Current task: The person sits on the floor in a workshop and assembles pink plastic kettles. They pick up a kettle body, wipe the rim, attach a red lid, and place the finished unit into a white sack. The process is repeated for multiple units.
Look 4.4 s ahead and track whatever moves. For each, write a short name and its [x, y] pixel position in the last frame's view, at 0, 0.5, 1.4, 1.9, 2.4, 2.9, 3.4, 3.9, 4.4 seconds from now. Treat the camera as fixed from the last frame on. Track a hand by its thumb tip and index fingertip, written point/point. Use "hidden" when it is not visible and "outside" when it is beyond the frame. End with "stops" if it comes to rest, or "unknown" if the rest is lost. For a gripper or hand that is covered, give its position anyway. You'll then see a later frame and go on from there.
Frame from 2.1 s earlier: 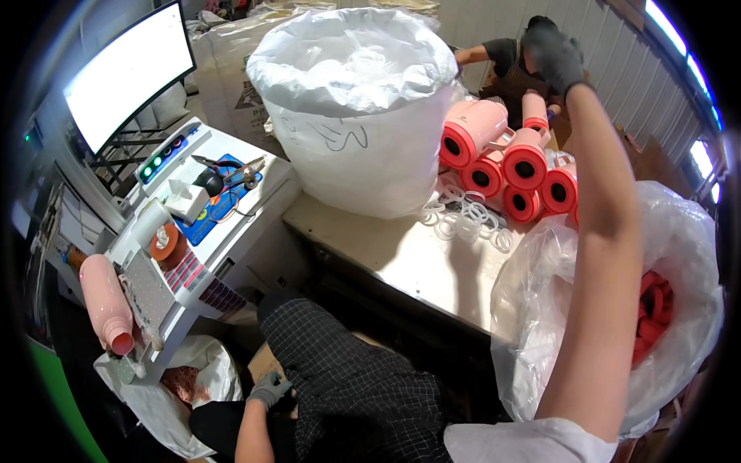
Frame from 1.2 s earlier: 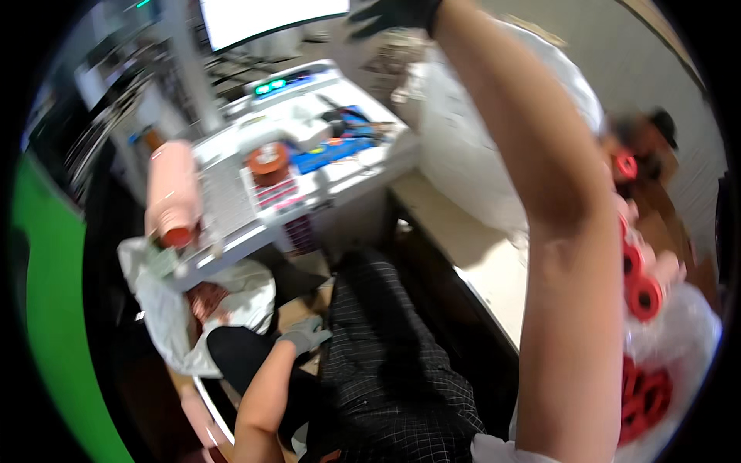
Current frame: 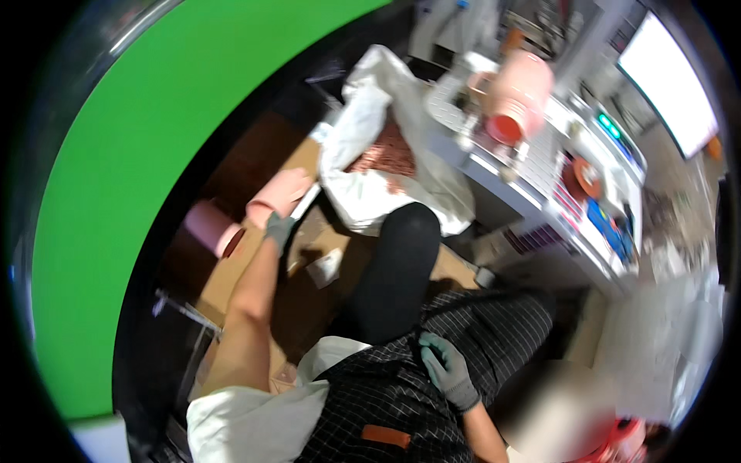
pink kettle body: [279, 196] [268, 197] [502, 335] [513, 331] [488, 342] [487, 339] [489, 342] [500, 330] [501, 329]
small white wiping cloth: [591, 175] [591, 175] [591, 175] [589, 169] [506, 295] [508, 299] [502, 291] [594, 202] [580, 171]
left hand: [294, 215]/[285, 211] [261, 226]/[260, 219] [578, 189]/[571, 174] [585, 155]/[577, 151] [482, 301]/[484, 292] [494, 303]/[509, 293] [492, 289]/[496, 282] [583, 201]/[589, 187] [574, 179]/[569, 171]
right hand: [423, 354]/[426, 339] [456, 339]/[452, 328] [505, 324]/[505, 319] [518, 325]/[515, 323] [508, 313]/[505, 311] stops

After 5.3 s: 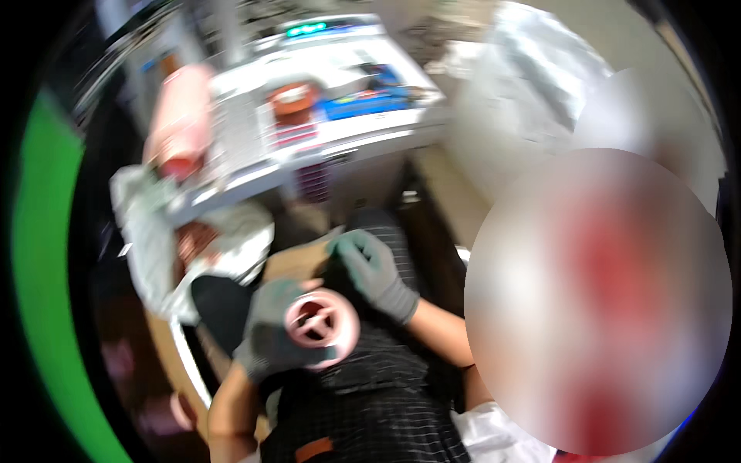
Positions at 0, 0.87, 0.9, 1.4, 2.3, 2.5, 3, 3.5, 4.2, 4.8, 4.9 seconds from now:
pink kettle body: [322, 329] [292, 351] [286, 354] [299, 338] [323, 319] [330, 322] [324, 343] [323, 337] [303, 339] [365, 329] [377, 331]
white gasket ring: hidden hidden hidden hidden [543, 252] [461, 240] [293, 266] hidden hidden hidden hidden
left hand: [337, 349]/[321, 301] [328, 367]/[304, 318] [324, 371]/[299, 323] [325, 371]/[294, 322] [315, 308]/[302, 254] [324, 309]/[301, 243] [310, 313]/[295, 303] [319, 309]/[304, 295] [293, 305]/[291, 287] [348, 347]/[327, 316] [362, 352]/[346, 319]
right hand: [329, 262]/[324, 257] [324, 319]/[331, 306] [331, 299]/[338, 286] [293, 267]/[294, 240] [533, 250]/[536, 251] [462, 236]/[468, 232] [303, 323]/[300, 291] [304, 329]/[305, 295] [291, 324]/[294, 312] [416, 326]/[423, 295] [435, 318]/[424, 307]

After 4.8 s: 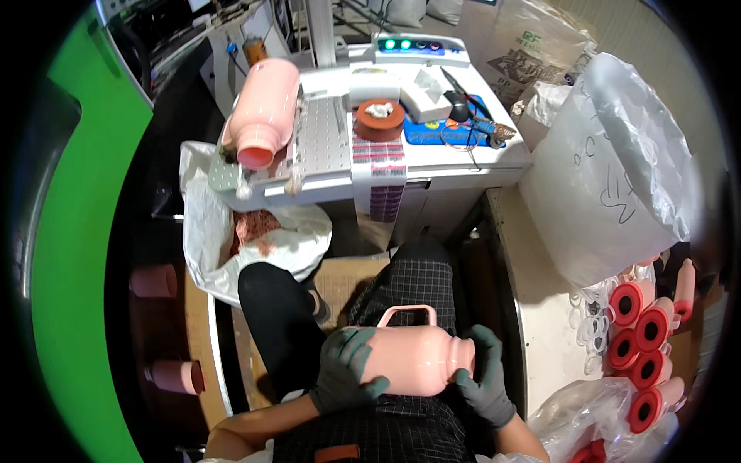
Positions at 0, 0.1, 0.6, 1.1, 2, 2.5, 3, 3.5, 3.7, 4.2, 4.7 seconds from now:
pink kettle body: [264, 111] [264, 111] [264, 111] [264, 111] [264, 111] [260, 104] [309, 355] [290, 355] [276, 332] [369, 350] [388, 337]
pink kettle body: [408, 360] [418, 364] [464, 290] [457, 291] [458, 293] [438, 184] [269, 105] [258, 111] [265, 115] stops
left hand: [384, 371]/[373, 337] [396, 379]/[392, 346] [376, 172]/[368, 157] [374, 176]/[369, 168] [373, 261]/[350, 255] [252, 171]/[252, 144] [324, 359]/[299, 306] [299, 362]/[269, 317] [233, 362]/[211, 320] [314, 380]/[311, 346] [382, 315]/[382, 296]
right hand: [455, 368]/[470, 339] [474, 364]/[466, 350] [467, 359]/[514, 317] [455, 363]/[501, 326] [454, 363]/[499, 324] [464, 268]/[506, 216] [273, 171]/[245, 136] [255, 181]/[245, 134] [372, 228]/[372, 228] [409, 380]/[401, 357] [396, 372]/[394, 356]

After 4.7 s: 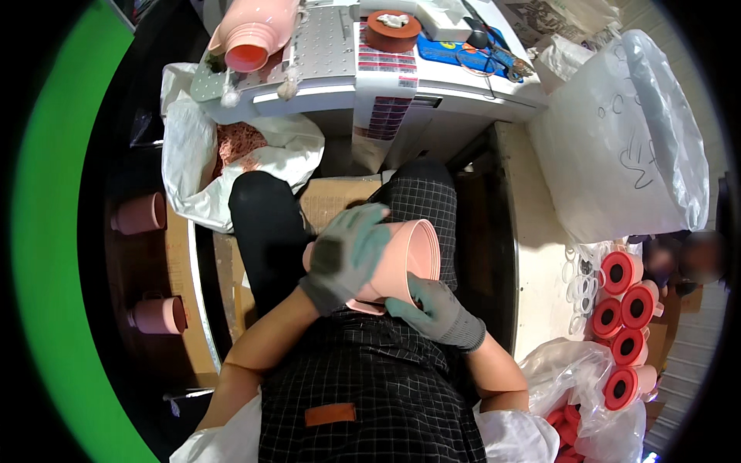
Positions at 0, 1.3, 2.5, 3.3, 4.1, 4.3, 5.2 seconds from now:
pink kettle body: [388, 264] [367, 269] [340, 254] [361, 229] [395, 264] [413, 273] [415, 262]
red round lid: hidden hidden [482, 449] [446, 226] [472, 244] [492, 255] [507, 302]
left hand: [381, 238]/[382, 217] [333, 226]/[319, 194] [317, 207]/[318, 163] [294, 221]/[300, 222] [323, 285]/[307, 235] [331, 290]/[326, 242] [286, 203]/[294, 181]
right hand: [394, 305]/[391, 286] [404, 295]/[401, 278] [502, 430]/[506, 438] [432, 259]/[458, 216] [483, 249]/[457, 233] [499, 255]/[481, 241] [591, 276]/[550, 189]

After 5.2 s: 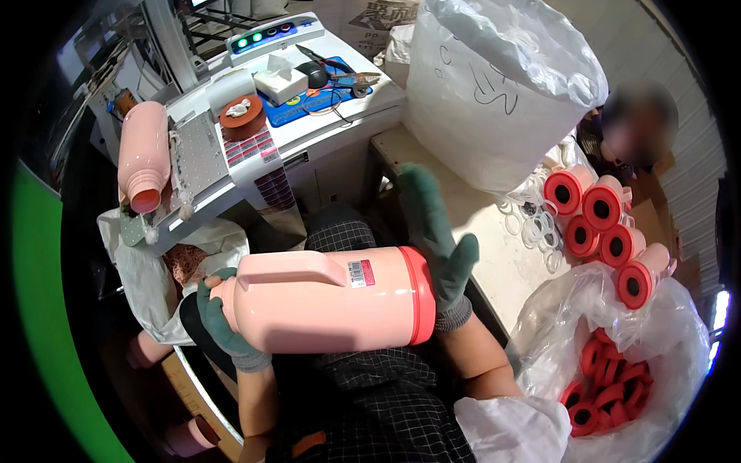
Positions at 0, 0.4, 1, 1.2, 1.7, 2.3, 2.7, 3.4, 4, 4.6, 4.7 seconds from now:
pink kettle body: [322, 301] [391, 310] hidden hidden hidden hidden hidden hidden hidden hidden hidden
pink kettle body: [190, 436] [190, 436] [190, 436] [189, 439] [179, 408] [256, 345] [253, 338] [227, 321] [302, 335] [315, 312] [294, 320]
red round lid: [420, 295] [452, 250] hidden hidden hidden hidden hidden hidden hidden hidden hidden
left hand: [222, 299]/[221, 279] [343, 357]/[336, 330] [206, 363]/[183, 373] [193, 418]/[209, 448] [201, 416]/[200, 417] [222, 344]/[205, 335] [203, 298]/[204, 298] [285, 357]/[271, 341] [332, 335]/[307, 279] [367, 340]/[361, 274] [367, 338]/[361, 279]
right hand: [490, 228]/[413, 177] [467, 274]/[442, 267] [362, 149]/[362, 145] [437, 142]/[438, 137] [317, 226]/[308, 210] [311, 281]/[307, 276] [309, 287]/[306, 289] [299, 315]/[283, 308] [338, 321]/[331, 312] [357, 331]/[341, 317] [359, 334]/[346, 319]

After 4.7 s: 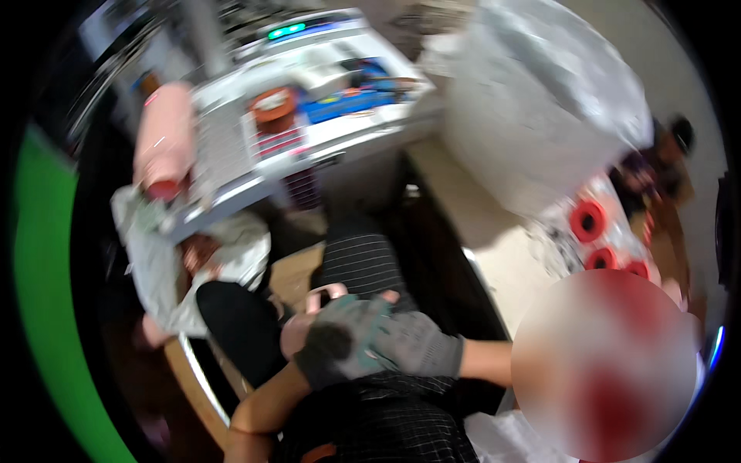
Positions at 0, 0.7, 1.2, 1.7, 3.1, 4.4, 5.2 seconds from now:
pink kettle body: [310, 333] [294, 350] [361, 337] [314, 340] [283, 363] [389, 251] [388, 255]
white gasket ring: hidden hidden [544, 247] [324, 298] [314, 322] hidden hidden
left hand: [382, 356]/[384, 297] [309, 377]/[282, 329] [319, 332]/[312, 281] [340, 345]/[327, 318] [303, 332]/[302, 320] [299, 155]/[290, 152] [298, 161]/[291, 156]
right hand: [375, 352]/[364, 335] [323, 278]/[319, 262] [537, 252]/[542, 248] [342, 308]/[346, 283] [318, 365]/[321, 346] [415, 328]/[448, 285] [408, 326]/[440, 291]

